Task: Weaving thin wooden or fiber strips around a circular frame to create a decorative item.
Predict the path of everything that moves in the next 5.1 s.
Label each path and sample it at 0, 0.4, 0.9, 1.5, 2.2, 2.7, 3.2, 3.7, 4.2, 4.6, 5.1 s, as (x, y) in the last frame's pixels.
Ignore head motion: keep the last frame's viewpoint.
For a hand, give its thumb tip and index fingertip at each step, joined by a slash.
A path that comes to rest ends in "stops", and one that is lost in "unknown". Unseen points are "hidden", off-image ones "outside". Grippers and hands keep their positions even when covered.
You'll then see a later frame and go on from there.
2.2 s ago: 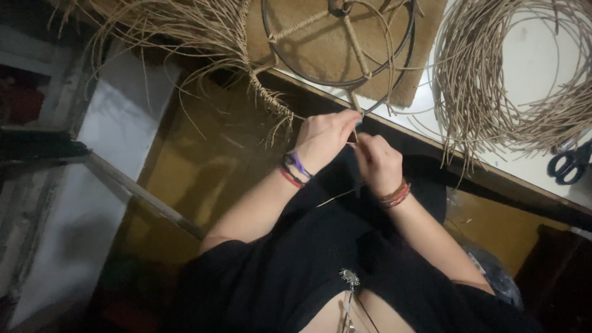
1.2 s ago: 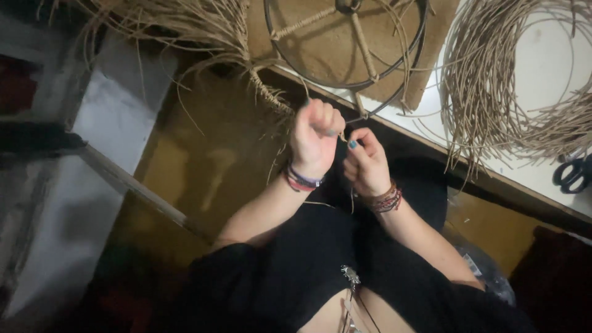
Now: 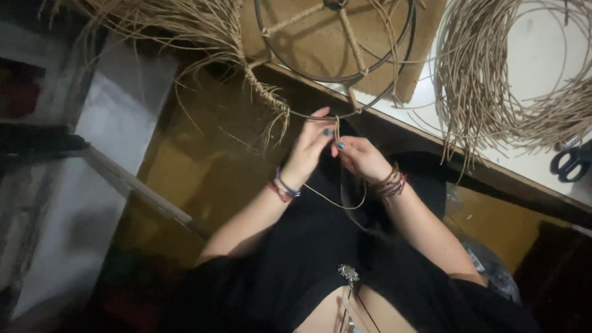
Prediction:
thin tan fiber strand: (338, 130) (333, 125) (328, 131) (282, 136) (274, 131) (274, 131) (274, 131) (274, 131) (274, 131) (274, 131) hidden
thin tan fiber strand: hidden hidden hidden hidden hidden outside (415, 199) (366, 212) (375, 177) (372, 166) (344, 164)
left hand: (330, 137)/(329, 117) (333, 126)/(342, 132) (338, 128)/(336, 118) (285, 118)/(289, 143) (366, 143)/(375, 135) (375, 133)/(395, 124) (366, 107)/(375, 125) (239, 76)/(256, 84) (385, 160)/(396, 156) (361, 141)/(374, 144) (276, 88)/(283, 81)
right hand: (339, 144)/(340, 158) (345, 118)/(344, 110) (344, 116)/(344, 111) (347, 116)/(345, 113) (451, 5)/outside outside (459, 166)/(444, 169) (447, 195)/(437, 193) (382, 167)/(371, 165) (380, 170)/(367, 168) (371, 194)/(366, 199)

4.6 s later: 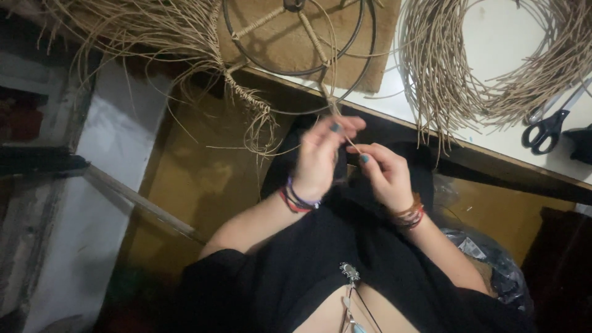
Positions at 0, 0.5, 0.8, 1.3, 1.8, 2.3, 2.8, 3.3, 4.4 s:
thin tan fiber strand: (354, 150) (330, 152) (325, 147) (339, 148) (330, 110) (330, 129) (321, 131) (315, 125) (310, 120)
left hand: (341, 125)/(354, 127) (258, 83)/(264, 76) (248, 83)/(255, 75) (310, 133)/(316, 119) (301, 127)/(297, 121) (339, 123)/(344, 117) (316, 127)/(320, 113) (308, 132)/(321, 126) (245, 87)/(262, 110)
right hand: (363, 154)/(351, 153) (359, 180)/(356, 186) (358, 176)/(359, 182) (351, 129)/(343, 126) (337, 124)/(342, 100) (332, 142)/(338, 146) (333, 137)/(325, 138) (324, 133)/(318, 135) (324, 137)/(322, 135)

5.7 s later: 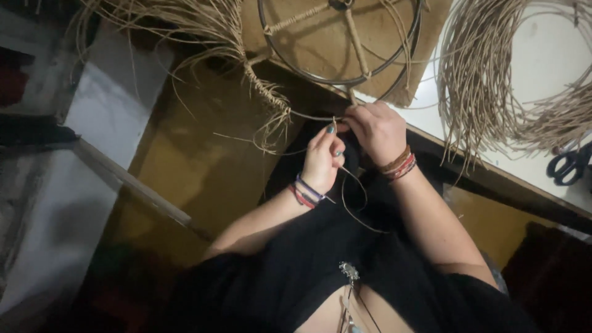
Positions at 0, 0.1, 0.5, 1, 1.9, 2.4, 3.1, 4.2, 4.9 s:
thin tan fiber strand: (335, 134) (334, 133) (304, 143) (277, 144) (284, 134) hidden hidden hidden hidden
thin tan fiber strand: hidden hidden hidden hidden hidden hidden (498, 48) (387, 179) (387, 186)
left hand: (331, 128)/(345, 127) (330, 129)/(343, 125) (302, 124)/(306, 109) (271, 134)/(275, 143) (295, 152)/(280, 154) (359, 157)/(365, 155) (443, 167)/(463, 158) (266, 63)/(282, 72) (393, 161)/(408, 154)
right hand: (348, 119)/(350, 113) (348, 119)/(349, 114) (349, 121)/(349, 117) (349, 122)/(350, 118) (296, 124)/(303, 122) (371, 143)/(367, 133) (501, 58)/(500, 44) (463, 191)/(451, 191) (393, 196)/(387, 192)

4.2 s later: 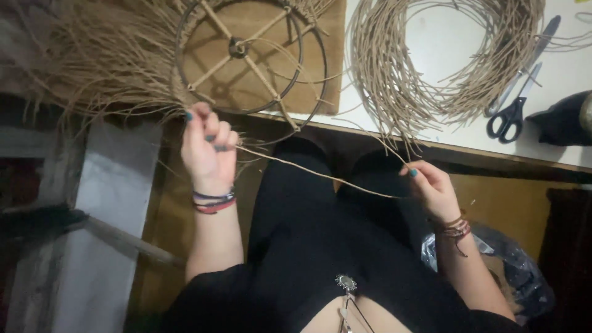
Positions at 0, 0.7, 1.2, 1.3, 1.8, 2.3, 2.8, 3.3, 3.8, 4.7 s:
thin tan fiber strand: (328, 177) (330, 182) (309, 175) (303, 172) (300, 169) (266, 139) (305, 143) (302, 149) (295, 163) (284, 151)
left hand: (189, 110)/(204, 113) (321, 159)/(336, 150) (240, 127)/(247, 120) (239, 122)/(247, 115) (222, 128)/(231, 120) (282, 162)/(276, 136) (292, 186)/(299, 187) (302, 137)/(302, 137) (272, 208)/(269, 172) (211, 118)/(224, 138)
right hand: (413, 171)/(403, 173) (342, 190)/(337, 188) (351, 190)/(343, 193) (340, 203)/(335, 205) (340, 192)/(344, 196) (289, 142)/(281, 132) (316, 161)/(307, 159) (306, 156)/(302, 148) (300, 158)/(294, 162) (304, 163)/(304, 162)

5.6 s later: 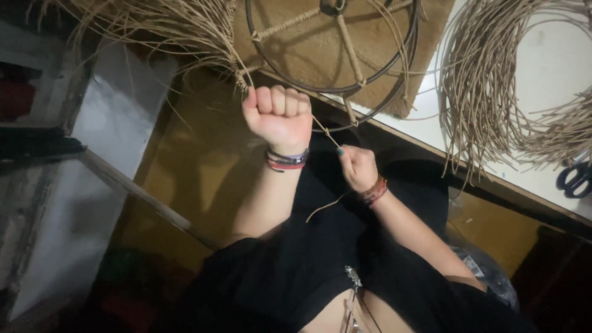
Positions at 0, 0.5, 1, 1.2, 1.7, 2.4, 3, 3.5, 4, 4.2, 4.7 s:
thin tan fiber strand: (327, 132) (328, 143) (329, 138) (327, 134) (324, 135) (295, 132) (295, 132) (295, 132) (295, 132) hidden hidden
thin tan fiber strand: hidden hidden hidden hidden hidden hidden (469, 57) outside (447, 167) (436, 187) (403, 173)
left hand: (249, 89)/(262, 113) (267, 122)/(281, 147) (324, 132)/(331, 117) (320, 124)/(334, 114) (319, 132)/(329, 117) (285, 150)/(272, 143) (394, 172)/(402, 163) (422, 146)/(445, 138) (452, 68)/(471, 77) (435, 41)/(458, 46) (388, 100)/(404, 92)
right hand: (340, 147)/(344, 164) (335, 158)/(331, 177) (332, 159)/(329, 165) (347, 142)/(350, 124) (339, 127)/(340, 120) (372, 141)/(368, 128) (484, 55)/(476, 52) (587, 39)/(581, 32) (497, 132)/(481, 135) (487, 163)/(473, 169) (431, 181)/(418, 183)

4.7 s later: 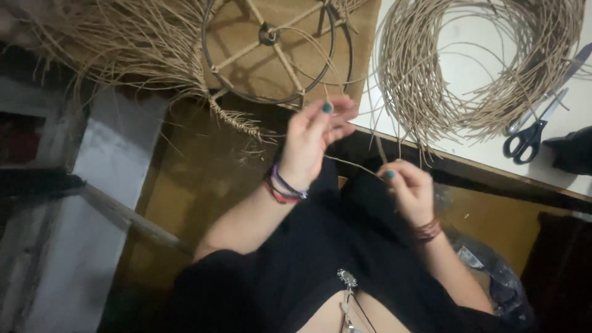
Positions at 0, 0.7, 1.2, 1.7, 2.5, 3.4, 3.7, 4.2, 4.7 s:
thin tan fiber strand: (359, 166) (334, 168) (308, 167) (308, 162) (254, 136) (313, 151) (312, 154) (299, 151) (293, 139)
left hand: (327, 104)/(341, 95) (258, 112)/(276, 115) (215, 102)/(223, 97) (216, 106)/(224, 103) (288, 144)/(281, 130) (309, 134)/(308, 109) (285, 188)/(288, 147) (243, 112)/(256, 137) (215, 93)/(233, 115)
right hand: (389, 171)/(379, 175) (375, 177)/(367, 185) (355, 201)/(353, 206) (356, 192)/(358, 194) (299, 132)/(296, 128) (318, 156)/(316, 151) (320, 152)/(314, 152) (309, 154)/(312, 158) (312, 158)/(318, 164)

